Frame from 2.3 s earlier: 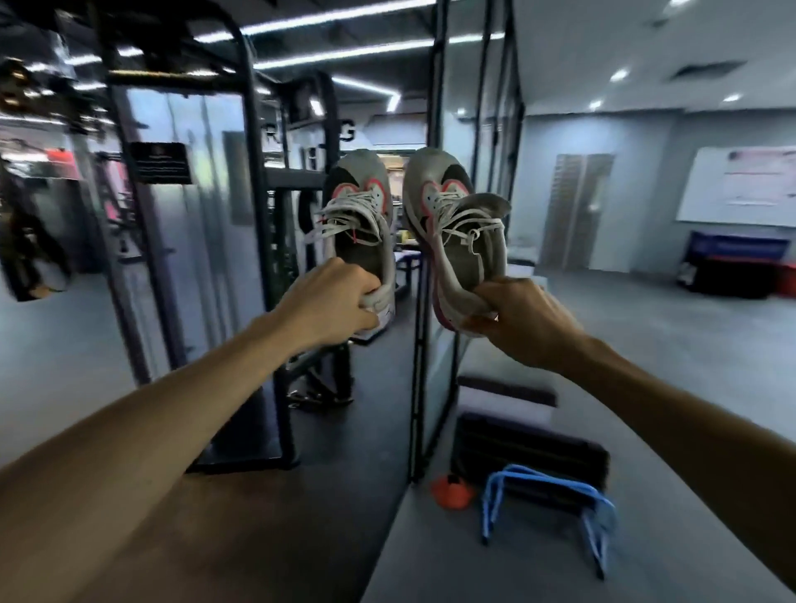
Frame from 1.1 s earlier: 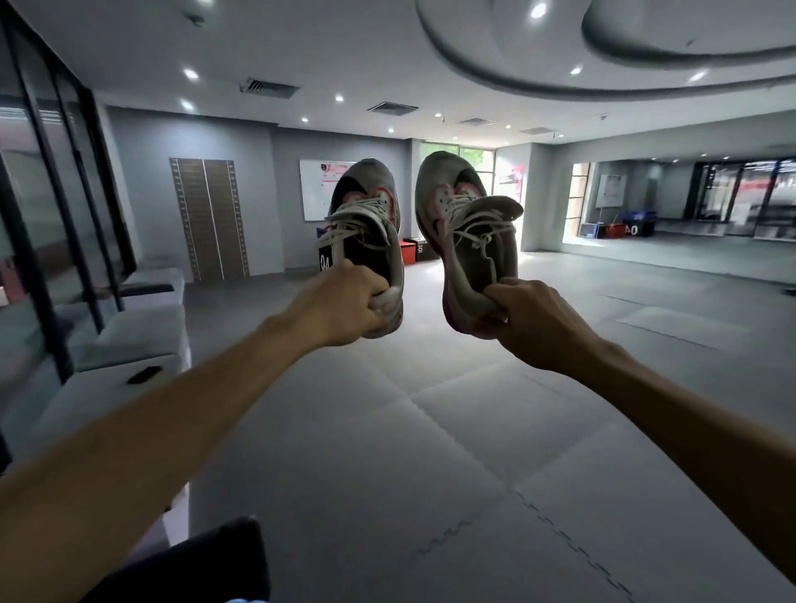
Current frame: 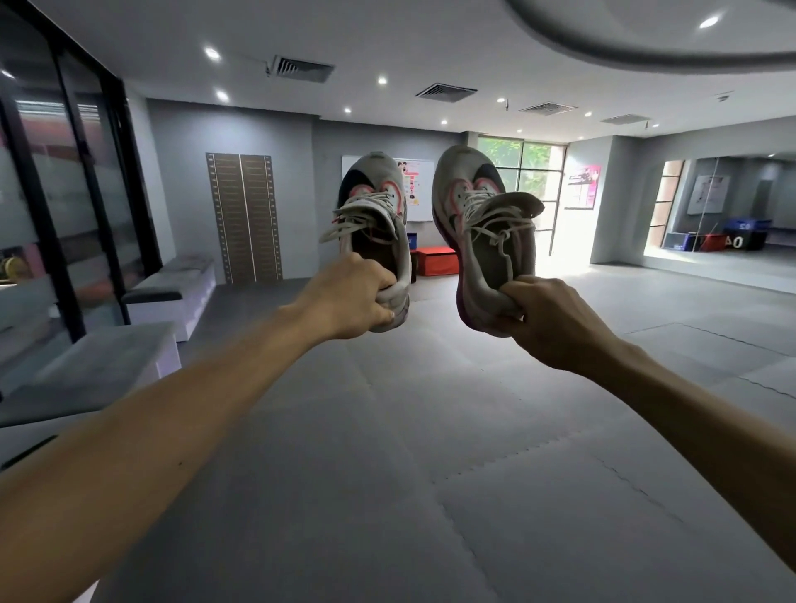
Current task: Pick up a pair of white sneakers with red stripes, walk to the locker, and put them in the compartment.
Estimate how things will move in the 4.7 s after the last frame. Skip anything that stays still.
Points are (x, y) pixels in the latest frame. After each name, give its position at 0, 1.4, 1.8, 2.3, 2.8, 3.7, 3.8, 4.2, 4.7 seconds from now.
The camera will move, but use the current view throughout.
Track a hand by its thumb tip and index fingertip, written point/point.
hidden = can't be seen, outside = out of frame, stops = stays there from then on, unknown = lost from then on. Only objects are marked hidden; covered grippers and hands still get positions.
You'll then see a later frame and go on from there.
white sneaker with red stripes: (376, 235) (369, 205) (340, 203) (293, 202) (253, 202) (188, 201) (184, 202) (176, 226) (187, 289)
white sneaker with red stripes: (485, 237) (397, 206) (363, 203) (312, 203) (265, 202) (194, 200) (188, 201) (176, 225) (186, 286)
left hand: (392, 309)/(377, 309) (369, 227)/(366, 225) (338, 224)/(336, 220) (292, 220)/(291, 217) (253, 219)/(254, 216) (191, 216)/(193, 213) (188, 218)/(190, 215) (183, 241)/(185, 238) (194, 300)/(195, 297)
right hand: (504, 310)/(509, 313) (398, 225)/(401, 226) (363, 221)/(367, 221) (314, 218)/(318, 219) (268, 217)/(273, 216) (198, 214)/(204, 213) (194, 216)/(198, 214) (184, 239)/(187, 238) (194, 297)/(197, 295)

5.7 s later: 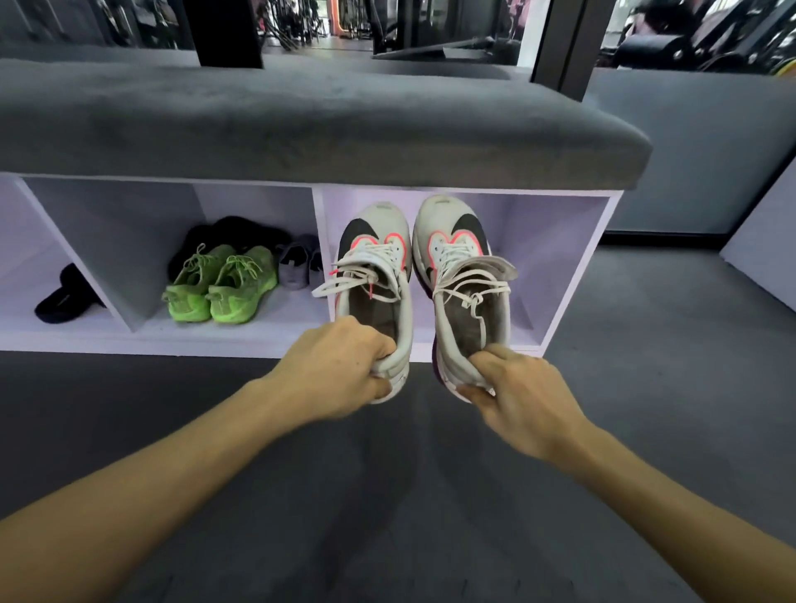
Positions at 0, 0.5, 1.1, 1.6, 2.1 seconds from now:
white sneaker with red stripes: (374, 292) (384, 290) (374, 268) stops
white sneaker with red stripes: (463, 293) (448, 292) (422, 274) (416, 276) (414, 277)
left hand: (384, 379)/(359, 371) (388, 348)/(377, 341) (380, 303)/(379, 299) (388, 300)/(385, 292) (397, 296)/(393, 273)
right hand: (460, 383)/(471, 378) (445, 351)/(461, 350) (421, 306)/(425, 302) (413, 301)/(418, 295) (412, 292)/(421, 273)

